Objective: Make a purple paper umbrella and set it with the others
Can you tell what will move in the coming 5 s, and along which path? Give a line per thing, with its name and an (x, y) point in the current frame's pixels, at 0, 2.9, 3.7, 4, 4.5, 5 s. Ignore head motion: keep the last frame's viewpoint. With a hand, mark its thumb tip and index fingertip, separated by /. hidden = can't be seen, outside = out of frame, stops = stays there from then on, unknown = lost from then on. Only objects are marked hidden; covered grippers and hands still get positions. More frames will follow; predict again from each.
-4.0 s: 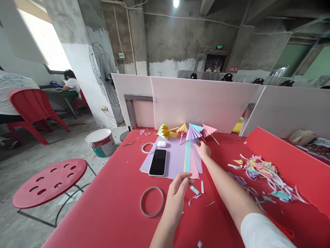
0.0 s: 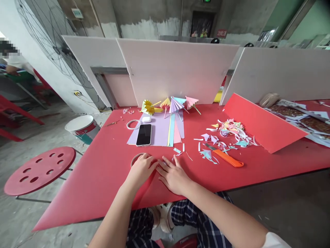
orange utility knife: (225, 157) (180, 159) (185, 159) (193, 159) stops
pile of colored paper scraps: (229, 134) (233, 134) (233, 132) (237, 132) (231, 131) (226, 127)
left hand: (156, 161)/(157, 163) (183, 156)/(179, 158) (187, 155)/(181, 160) (195, 155)/(191, 156) (196, 154)/(193, 154) (196, 153)/(192, 149)
right hand: (159, 177)/(155, 167) (202, 140)/(199, 135) (210, 140)/(207, 134) (221, 131)/(218, 126) (237, 140)/(241, 132) (230, 131)/(235, 123)

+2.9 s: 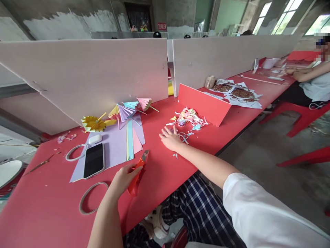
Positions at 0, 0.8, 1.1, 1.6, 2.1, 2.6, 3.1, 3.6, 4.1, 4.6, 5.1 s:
orange utility knife: (138, 173) (145, 169) (154, 165) (157, 163) (157, 162) (156, 163) (156, 163) (158, 163) (172, 144) (158, 153) (157, 151)
pile of colored paper scraps: (188, 123) (188, 120) (192, 118) (188, 119) (183, 117) (188, 117) stops
left hand: (143, 166)/(142, 170) (148, 163)/(145, 170) (156, 159)/(154, 161) (157, 157)/(156, 157) (157, 156)/(155, 152) (148, 157)/(146, 151) (144, 161)/(132, 155) (149, 156)/(147, 148) (162, 134)/(162, 134) (151, 142)/(147, 139) (148, 155)/(140, 147)
right hand: (163, 139)/(160, 134) (171, 135)/(168, 130) (178, 123)/(176, 119) (193, 126)/(194, 118) (185, 120)/(188, 111) (173, 125)/(172, 121) (165, 131)/(163, 128) (157, 148)/(161, 151) (168, 134)/(173, 135) (155, 143)/(151, 138) (161, 134)/(158, 134)

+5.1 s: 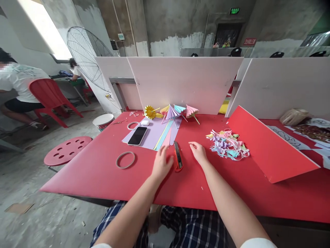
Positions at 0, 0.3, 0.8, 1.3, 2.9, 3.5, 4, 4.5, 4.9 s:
left hand: (169, 156)/(167, 146) (138, 156)/(127, 148) (138, 148)/(129, 139) (145, 135)/(138, 133) unknown

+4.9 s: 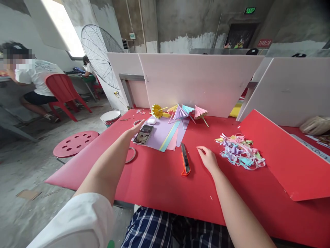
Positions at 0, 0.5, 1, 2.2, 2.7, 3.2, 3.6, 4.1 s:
orange utility knife: (185, 161) (185, 161) (185, 161) (184, 161) (187, 148) (190, 145) stops
left hand: (145, 120)/(142, 127) (139, 120)/(141, 127) (118, 146)/(124, 146) (167, 133)/(173, 131) (169, 135)/(177, 135) (164, 140)/(168, 136) (156, 136)/(157, 136) (162, 144)/(162, 145)
right hand: (199, 150)/(197, 148) (200, 151)/(197, 149) (199, 153)/(199, 151) (185, 159)/(186, 151) (184, 148)/(188, 142) (187, 145)/(191, 141) (189, 144)/(194, 141) (167, 148)/(165, 147)

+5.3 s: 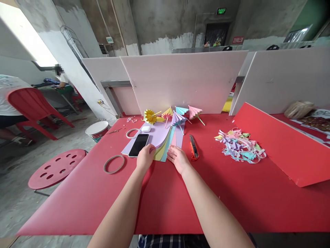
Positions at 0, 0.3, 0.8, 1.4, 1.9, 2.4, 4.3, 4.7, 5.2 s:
stack of pastel paper sheets: (158, 138) (158, 138) (158, 138) (158, 137) (158, 137) (157, 138) (150, 134) stops

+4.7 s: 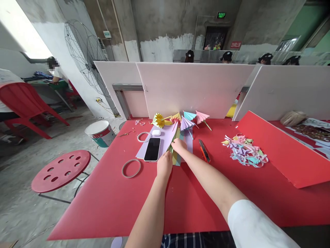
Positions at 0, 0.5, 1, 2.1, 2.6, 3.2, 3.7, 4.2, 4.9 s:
left hand: (171, 153)/(173, 156) (166, 157)/(169, 151) (166, 157)/(170, 151) (166, 158)/(170, 151) (167, 155)/(170, 152) (170, 154)/(171, 151) (170, 154)/(171, 150) (166, 157)/(169, 152) (166, 158)/(170, 155)

